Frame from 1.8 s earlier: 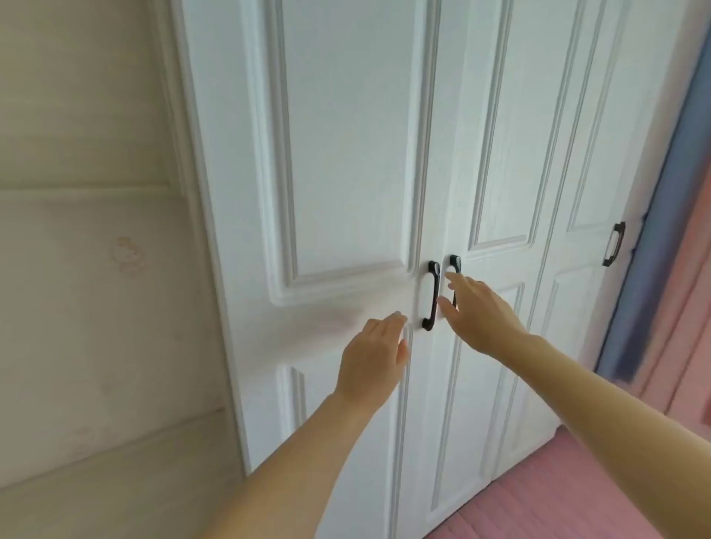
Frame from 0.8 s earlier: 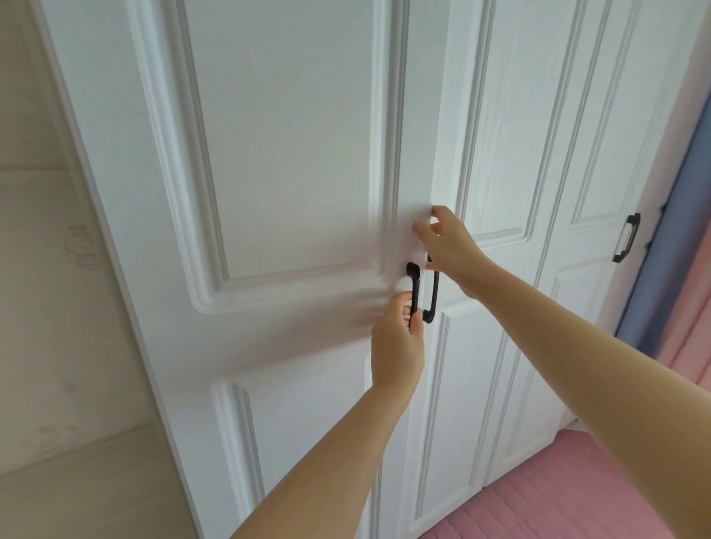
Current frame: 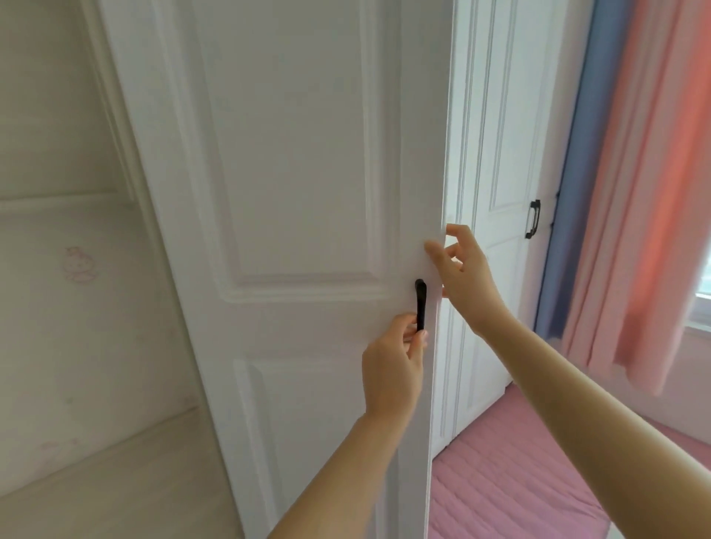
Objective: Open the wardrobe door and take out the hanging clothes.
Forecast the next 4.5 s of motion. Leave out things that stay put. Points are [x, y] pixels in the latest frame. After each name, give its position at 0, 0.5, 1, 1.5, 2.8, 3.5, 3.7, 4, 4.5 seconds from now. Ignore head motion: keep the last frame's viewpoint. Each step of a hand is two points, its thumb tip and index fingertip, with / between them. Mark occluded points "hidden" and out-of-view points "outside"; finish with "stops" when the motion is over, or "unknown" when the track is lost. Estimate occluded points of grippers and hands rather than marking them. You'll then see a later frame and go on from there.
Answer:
white wardrobe door with black handle: [306, 267] [309, 323] [261, 359] [227, 372] [9, 283] stops
camouflage jacket on pink hanger: hidden hidden hidden hidden [300, 385] [300, 385] [299, 365] [296, 344] [314, 313]
white shirt on lavender-blue hanger: hidden hidden hidden hidden [294, 338] [294, 338] [294, 338] [299, 327] [338, 314]
left hand: [421, 331]/[420, 323] [383, 440]/[378, 400] outside/[232, 521] outside [343, 484]/[332, 430] [266, 315]/[260, 299] [267, 307]/[257, 293] [269, 296]/[259, 283] [281, 269]/[276, 265]
right hand: [428, 238]/[432, 232] [418, 314]/[434, 276] [277, 460]/[279, 362] outside/[134, 398] [380, 420]/[362, 370] [290, 303]/[280, 277] [276, 302]/[262, 278] [279, 300]/[272, 286] [317, 280]/[311, 269]

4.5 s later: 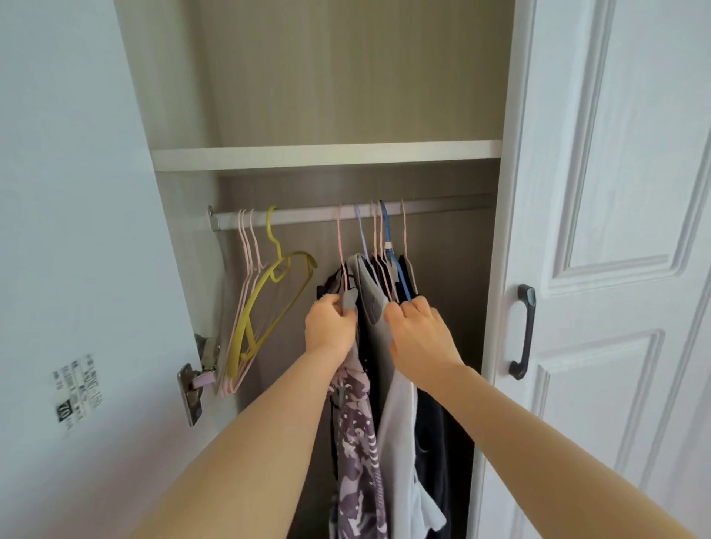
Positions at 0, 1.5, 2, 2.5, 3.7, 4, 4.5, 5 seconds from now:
camouflage jacket on pink hanger: [353, 417] [341, 405] outside hidden outside [340, 503] outside hidden
white shirt on lavender-blue hanger: [398, 428] [380, 404] outside hidden outside outside outside hidden
left hand: [349, 307]/[346, 300] [346, 300]/[353, 293] [347, 358]/[350, 341] [306, 481]/[311, 447] [336, 327]/[338, 314] [340, 317]/[345, 305] [347, 375]/[349, 364] [376, 459]/[379, 455]
right hand: [396, 334]/[389, 316] [372, 284]/[368, 289] [412, 364]/[400, 373] outside [430, 388]/[423, 399] [419, 367]/[414, 371] [414, 399]/[406, 404] [481, 538]/outside

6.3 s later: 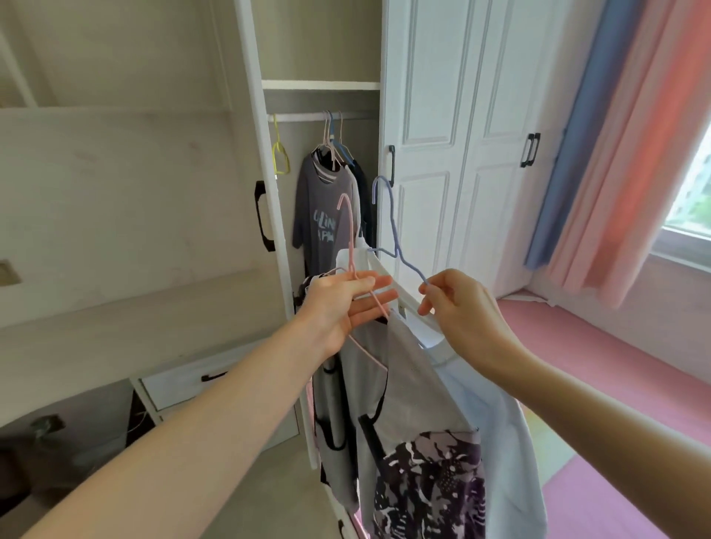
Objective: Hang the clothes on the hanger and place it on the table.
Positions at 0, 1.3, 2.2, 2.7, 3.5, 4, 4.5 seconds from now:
camouflage jacket on pink hanger: [394, 433] outside outside outside outside outside outside
white shirt on lavender-blue hanger: [489, 422] [357, 496] [89, 524] outside outside outside outside
left hand: [376, 283]/[379, 278] [45, 432]/[66, 404] outside outside outside outside outside
right hand: [433, 282]/[421, 289] [134, 427]/[135, 448] outside outside outside outside outside

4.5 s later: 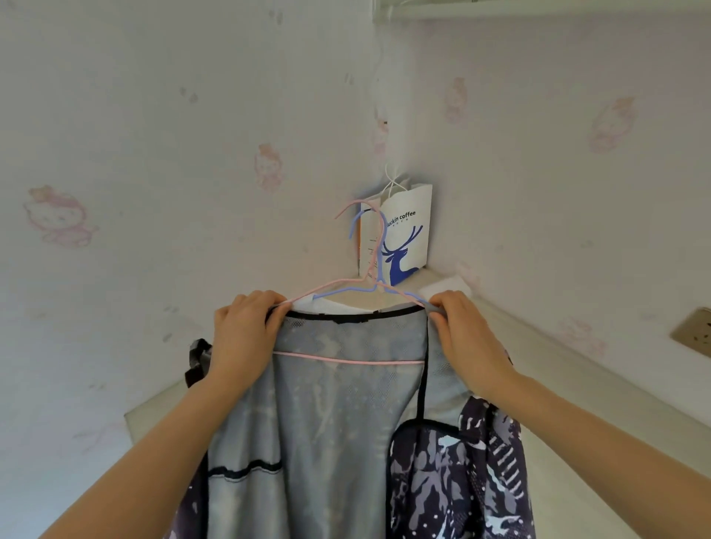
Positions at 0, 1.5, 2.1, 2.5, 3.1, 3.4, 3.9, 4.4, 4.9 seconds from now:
camouflage jacket on pink hanger: [355, 439] [370, 423] [366, 428] [351, 443] [351, 443] [351, 443] [351, 443] [351, 443] hidden
white shirt on lavender-blue hanger: [328, 307] [340, 307] [496, 415] [496, 416] [497, 418] [497, 418] [497, 418] [497, 418] hidden
left hand: [281, 302]/[284, 309] [326, 297]/[321, 302] [334, 317]/[332, 303] [349, 341]/[351, 327] [349, 456]/[354, 424] [360, 529]/[372, 488] outside unknown
right hand: [435, 310]/[431, 309] [398, 296]/[399, 297] [403, 302]/[403, 299] [406, 333]/[404, 320] [392, 468]/[399, 427] outside/[426, 513] outside unknown

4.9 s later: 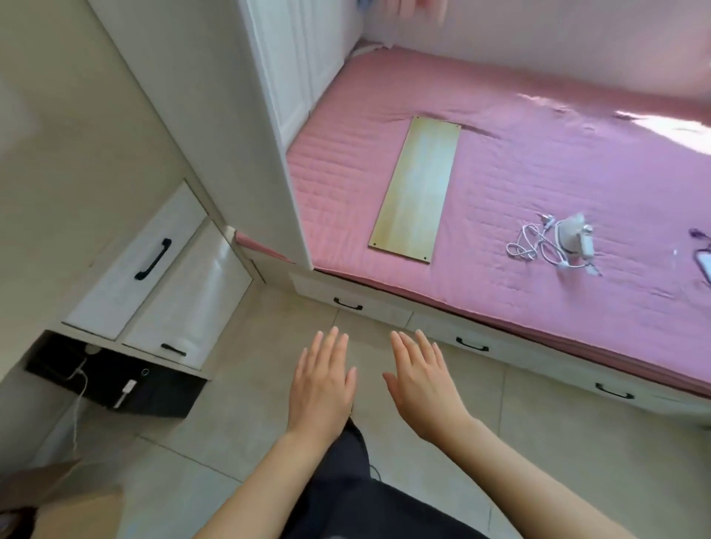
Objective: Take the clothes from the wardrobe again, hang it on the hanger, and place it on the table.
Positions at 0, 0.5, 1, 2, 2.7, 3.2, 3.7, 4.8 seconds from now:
purple lettered sweatshirt on pink hanger: hidden hidden outside outside outside outside [139, 1] outside
gray striped-sleeve shirt on pink hanger: hidden [204, 1] [204, 1] [204, 1] [204, 1] [191, 3] [180, 16] outside
left hand: [351, 370]/[341, 337] [349, 236]/[342, 215] [350, 154]/[340, 136] outside outside outside outside outside
right hand: [385, 376]/[398, 337] [386, 258]/[398, 233] [378, 159]/[385, 136] outside outside outside outside outside

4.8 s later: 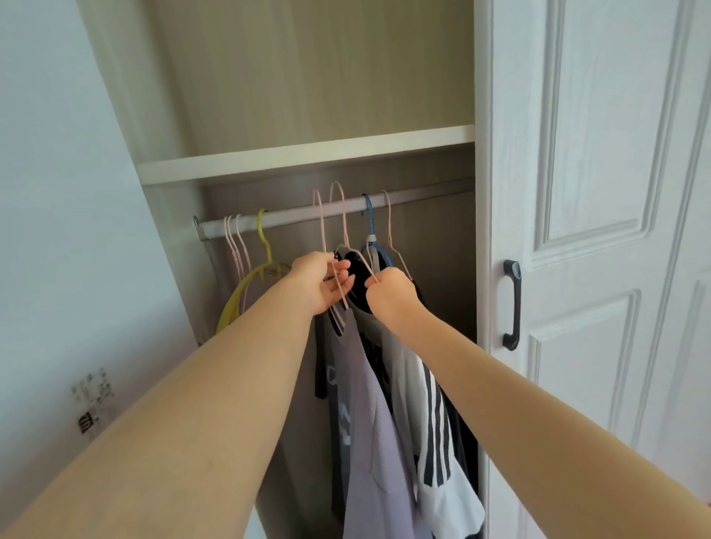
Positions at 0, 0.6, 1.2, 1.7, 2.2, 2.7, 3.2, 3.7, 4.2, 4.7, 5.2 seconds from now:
purple lettered sweatshirt on pink hanger: [364, 433] outside hidden hidden hidden hidden hidden hidden hidden hidden hidden
gray striped-sleeve shirt on pink hanger: [428, 428] outside outside hidden hidden hidden hidden hidden hidden hidden hidden
left hand: [334, 262]/[342, 265] [378, 386]/[383, 383] unknown
right hand: [373, 281]/[371, 285] [441, 430]/[429, 428] unknown

